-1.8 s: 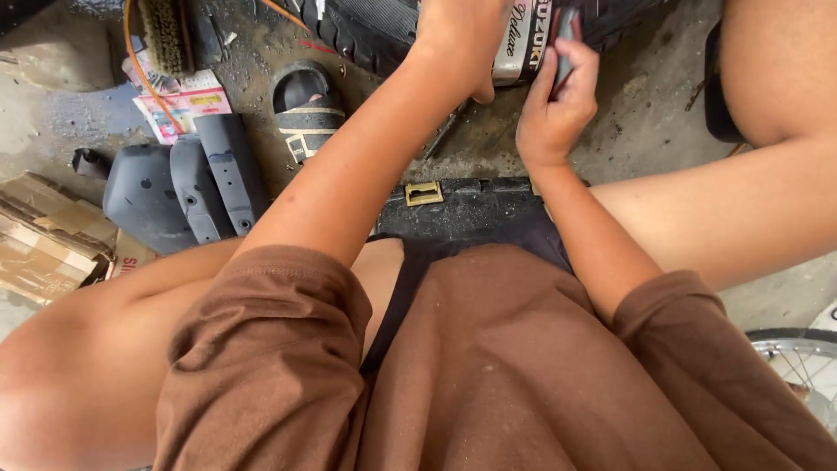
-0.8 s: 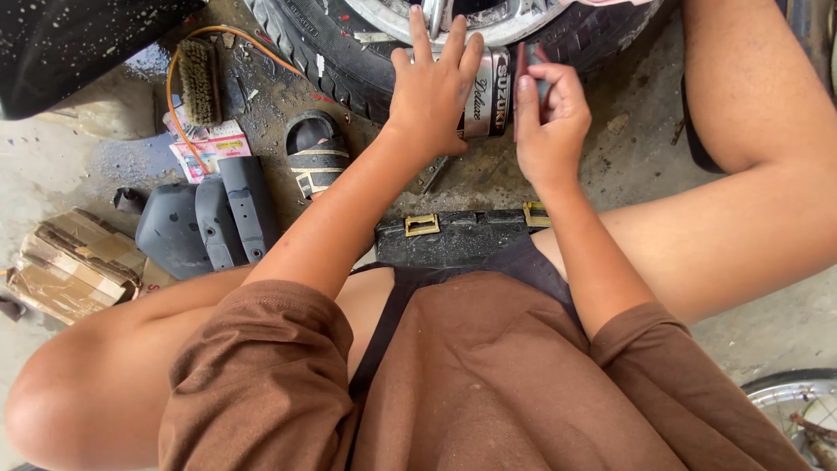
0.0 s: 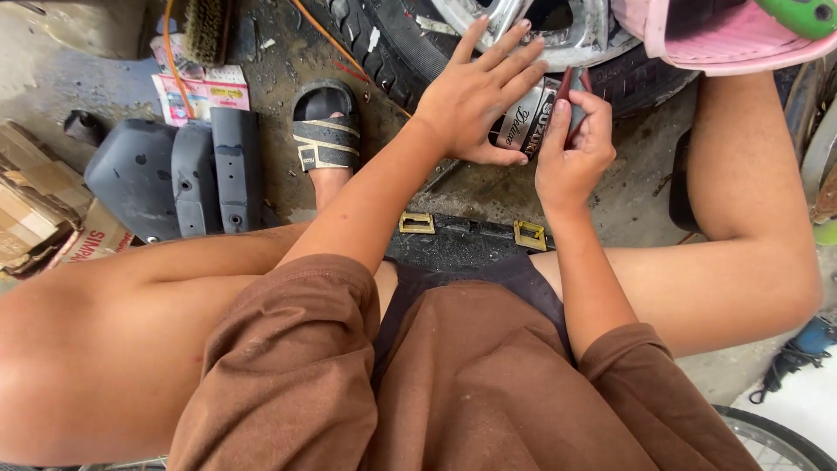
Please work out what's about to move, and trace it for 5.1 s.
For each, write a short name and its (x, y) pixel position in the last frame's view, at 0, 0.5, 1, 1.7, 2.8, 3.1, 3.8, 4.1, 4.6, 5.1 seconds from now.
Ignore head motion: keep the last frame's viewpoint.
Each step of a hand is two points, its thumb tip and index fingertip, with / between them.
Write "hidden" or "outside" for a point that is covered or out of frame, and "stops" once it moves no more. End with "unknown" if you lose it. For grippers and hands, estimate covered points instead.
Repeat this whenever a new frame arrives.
folded red and grey sandpaper: (574, 102) (569, 109) (574, 92) (571, 99) (575, 98) (569, 101) (572, 62) (576, 66) (573, 77) (578, 94)
right hand: (566, 106)/(567, 101) (561, 107)/(565, 104) (566, 93)/(569, 92) (565, 97)/(565, 97) (566, 92)/(566, 98) (561, 97)/(561, 103) (565, 72)/(564, 80) (568, 71)/(567, 80) (565, 81)/(564, 88) (571, 89)/(573, 95)

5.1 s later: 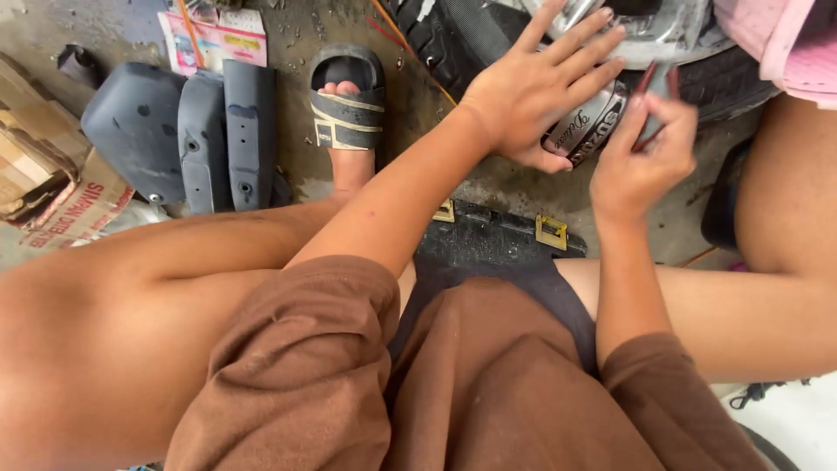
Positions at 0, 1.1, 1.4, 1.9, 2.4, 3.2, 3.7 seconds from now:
folded red and grey sandpaper: (657, 98) (652, 104) (654, 99) (649, 112) (649, 105) (720, 92) (683, 111)
right hand: (651, 93)/(648, 98) (638, 110)/(639, 107) (637, 108)/(638, 107) (640, 113)/(640, 113) (642, 107)/(641, 110) (703, 86)/(697, 88) (676, 118)/(678, 106)

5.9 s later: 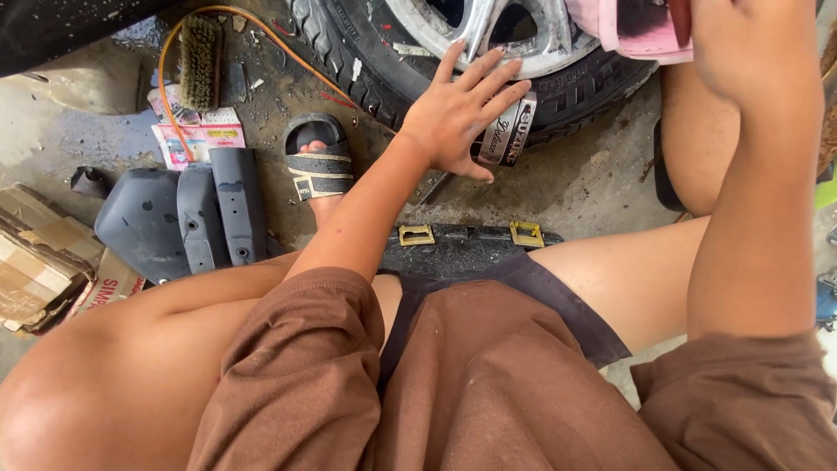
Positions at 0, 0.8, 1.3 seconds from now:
chrome Suzuki Deluxe cover: (500, 128) (499, 107) (497, 97)
folded red and grey sandpaper: (680, 21) (562, 118) (546, 125)
left hand: (490, 184)/(528, 81) (479, 108)/(543, 105) (509, 146)/(529, 61)
right hand: outside (563, 112)/(557, 115) (547, 113)/(538, 115)

